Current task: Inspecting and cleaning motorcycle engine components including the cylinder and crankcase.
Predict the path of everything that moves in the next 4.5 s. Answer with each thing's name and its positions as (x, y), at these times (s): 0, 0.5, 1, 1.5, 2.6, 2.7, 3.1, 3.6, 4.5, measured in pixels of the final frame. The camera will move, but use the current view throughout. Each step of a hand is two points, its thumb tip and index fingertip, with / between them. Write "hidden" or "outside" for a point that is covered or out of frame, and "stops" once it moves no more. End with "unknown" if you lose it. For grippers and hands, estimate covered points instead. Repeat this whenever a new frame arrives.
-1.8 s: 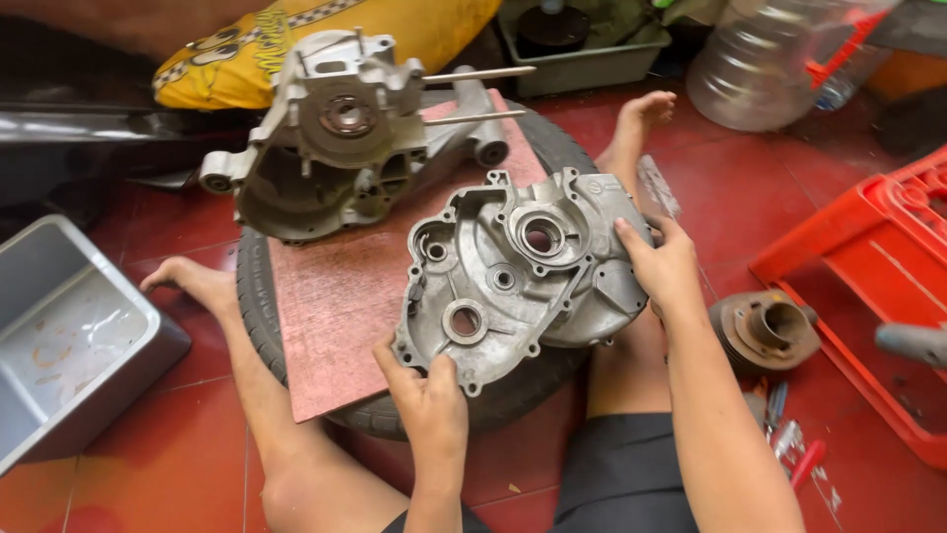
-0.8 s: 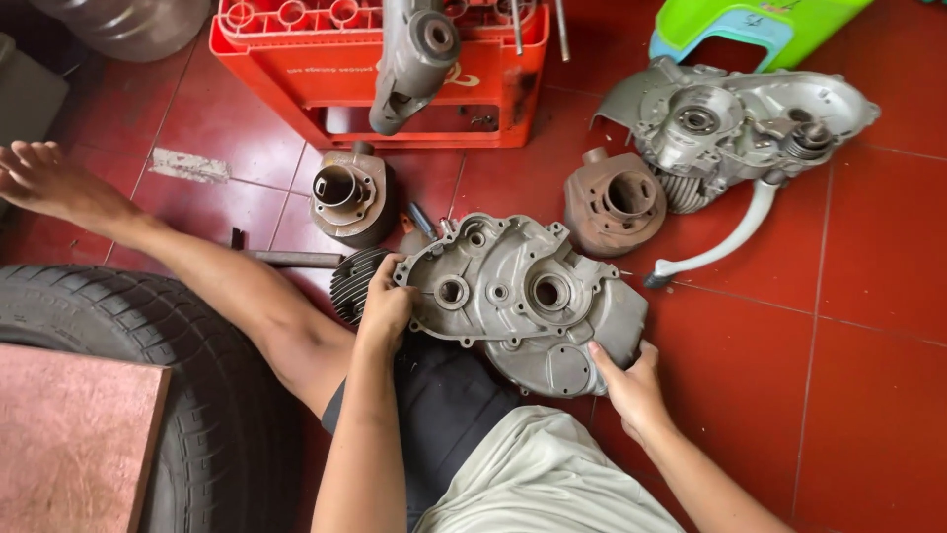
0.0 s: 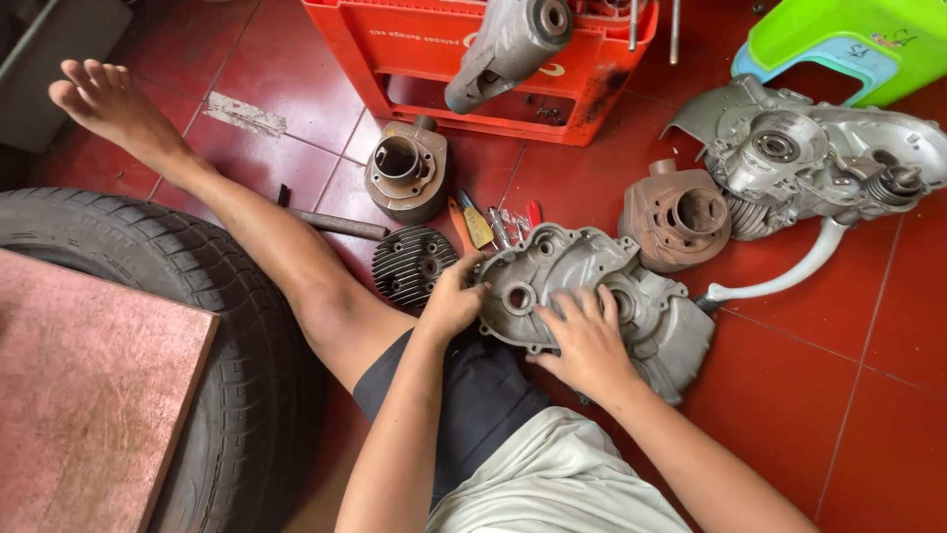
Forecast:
engine cylinder with yellow paint mark: (405, 170) (405, 170) (405, 170) (405, 170) (405, 170) (405, 170) (396, 162) (418, 171) (164, 232)
left hand: (491, 285)/(497, 255) (502, 282)/(501, 260) (140, 305)/(135, 281) outside outside outside (356, 111)/(345, 115) (394, 152)/(370, 183) (112, 273)/(41, 247)
right hand: (541, 359)/(537, 309) (556, 357)/(550, 337) (208, 326)/(194, 293) outside outside outside (364, 127)/(407, 109) (412, 177)/(420, 138) (157, 284)/(112, 203)

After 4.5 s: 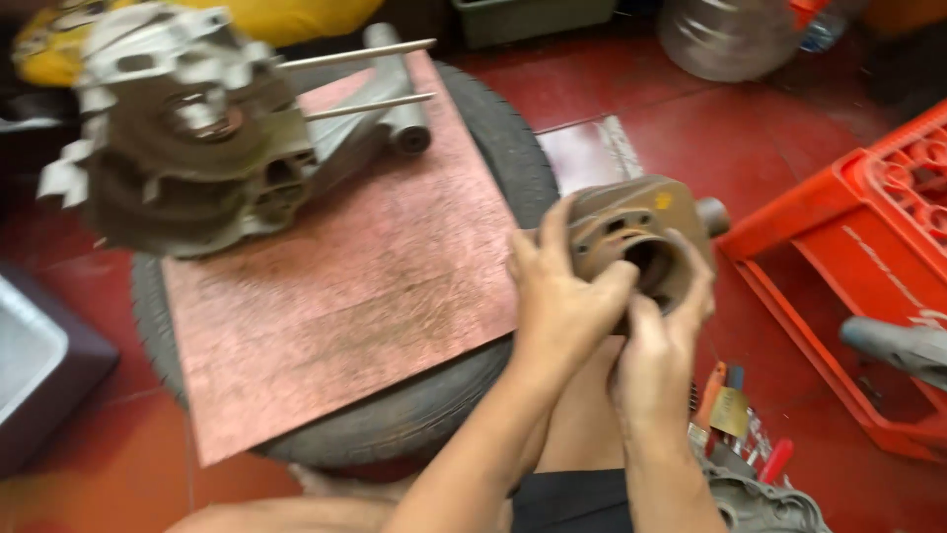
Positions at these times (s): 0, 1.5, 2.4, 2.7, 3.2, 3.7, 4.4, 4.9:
engine cylinder with yellow paint mark: (629, 252) (345, 298) (345, 298) (345, 298) (367, 317) (384, 321) stops
small yellow-brown sandpaper piece: (729, 413) hidden (720, 324) (464, 285) (384, 327) (392, 315) (400, 284) (407, 304)
left hand: (624, 275)/(575, 200) (771, 321)/(771, 317) (702, 290)/(713, 294) (384, 260)/(382, 240) (345, 279)/(354, 275) (367, 220)/(366, 243) (361, 228)/(359, 250) (360, 230)/(349, 250)
right hand: (632, 304)/(678, 237) (738, 348)/(762, 340) (718, 321)/(720, 303) (476, 273)/(472, 256) (382, 318)/(367, 285) (393, 308)/(396, 290) (384, 277)/(410, 232) (386, 300)/(421, 233)

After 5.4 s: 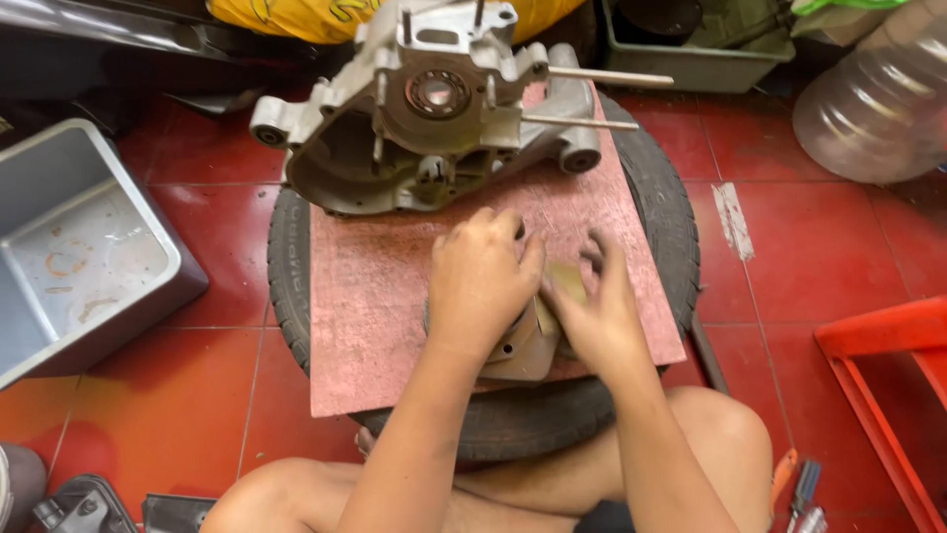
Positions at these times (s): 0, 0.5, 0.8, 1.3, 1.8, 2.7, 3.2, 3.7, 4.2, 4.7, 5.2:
small yellow-brown sandpaper piece: (565, 287) (562, 287) (559, 280) (565, 327) (560, 309) (557, 306) (562, 333) (566, 303) (560, 313) (565, 338) (561, 313)
left hand: (538, 243)/(519, 245) (538, 246)/(520, 247) (541, 243)/(521, 243) (539, 242)/(527, 237) (539, 244)/(525, 240) (540, 246)/(526, 241) (542, 237)/(531, 236) (551, 275)/(533, 242) (539, 260)/(538, 259) (534, 253)/(539, 246) (540, 252)/(542, 251)
right hand: (539, 284)/(590, 230) (535, 283)/(575, 234) (531, 271)/(579, 228) (550, 316)/(583, 274) (543, 288)/(598, 242) (537, 292)/(581, 250) (543, 317)/(587, 276) (547, 298)/(584, 249) (547, 295)/(583, 257) (552, 315)/(584, 272) (540, 292)/(581, 253)

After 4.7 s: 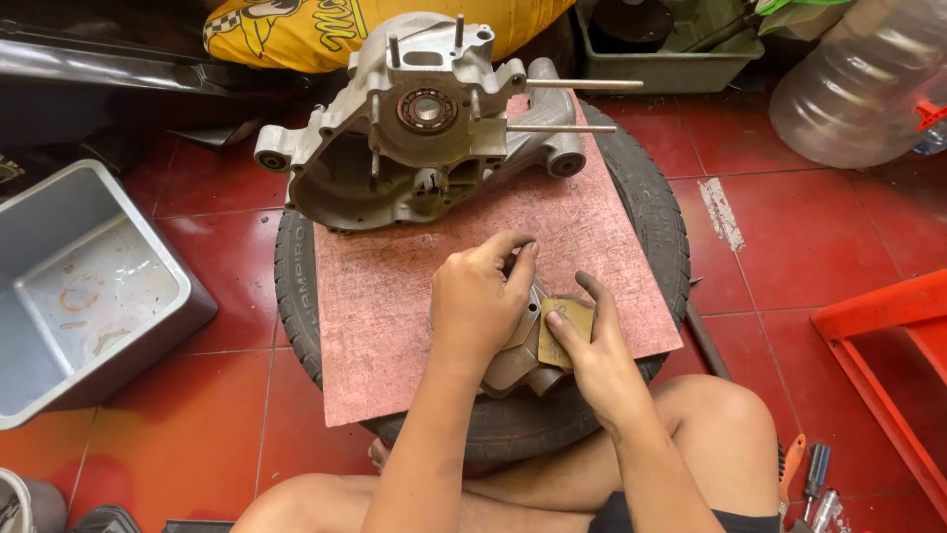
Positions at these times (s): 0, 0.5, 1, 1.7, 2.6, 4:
small yellow-brown sandpaper piece: (564, 332) (558, 308) (558, 312) (557, 317) (550, 297) (562, 319)
left hand: (528, 251)/(532, 245) (533, 249)/(535, 249) (530, 255)/(532, 254) (509, 255)/(518, 261) (503, 255)/(511, 259) (501, 254)/(512, 258)
right hand: (549, 309)/(578, 268) (536, 289)/(574, 251) (541, 288)/(567, 250) (537, 293)/(567, 256) (524, 273)/(548, 239) (542, 294)/(569, 255)

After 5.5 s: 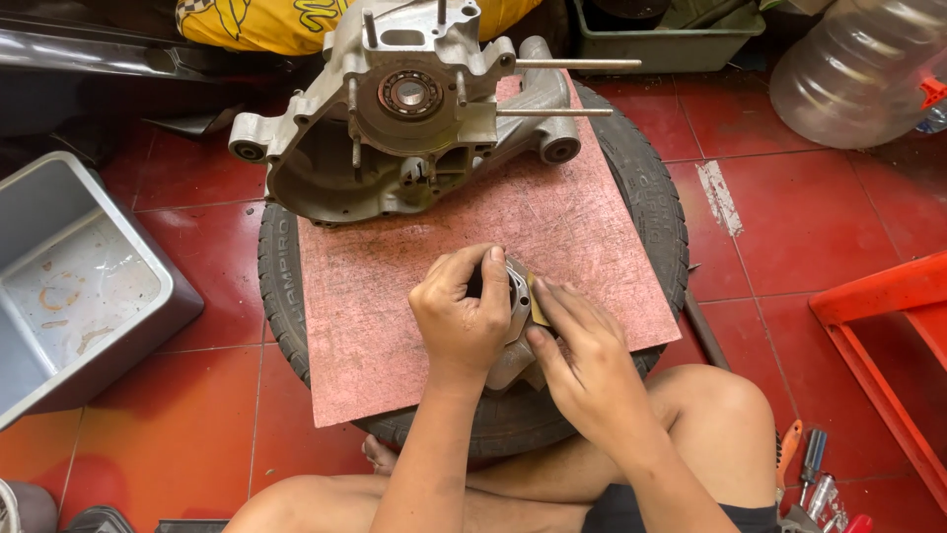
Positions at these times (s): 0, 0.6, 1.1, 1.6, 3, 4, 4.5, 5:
small yellow-brown sandpaper piece: (542, 302) (555, 304) (541, 279) (548, 287) (559, 305) (546, 285) (555, 313) (551, 328)
right hand: (532, 332)/(533, 284) (529, 364)/(535, 294) (515, 356)/(523, 267) (515, 377)/(529, 280) (521, 406)/(538, 299) (518, 376)/(528, 282) (512, 413)/(537, 304) (500, 429)/(537, 321)

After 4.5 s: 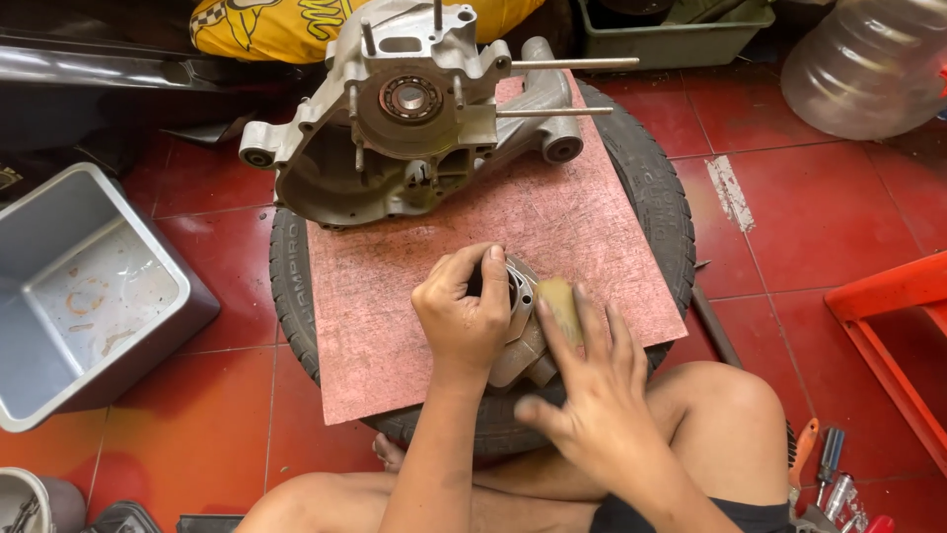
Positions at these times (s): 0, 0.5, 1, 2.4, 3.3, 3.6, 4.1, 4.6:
small yellow-brown sandpaper piece: (558, 311) (554, 326) (555, 329) (562, 326) (526, 377) (550, 361) (548, 370) (545, 374)
right hand: (515, 410)/(541, 302) (504, 425)/(541, 319) (490, 444)/(536, 318) (545, 417)/(553, 316) (521, 477)/(524, 356) (514, 464)/(528, 353) (515, 458)/(529, 350) (506, 464)/(528, 351)

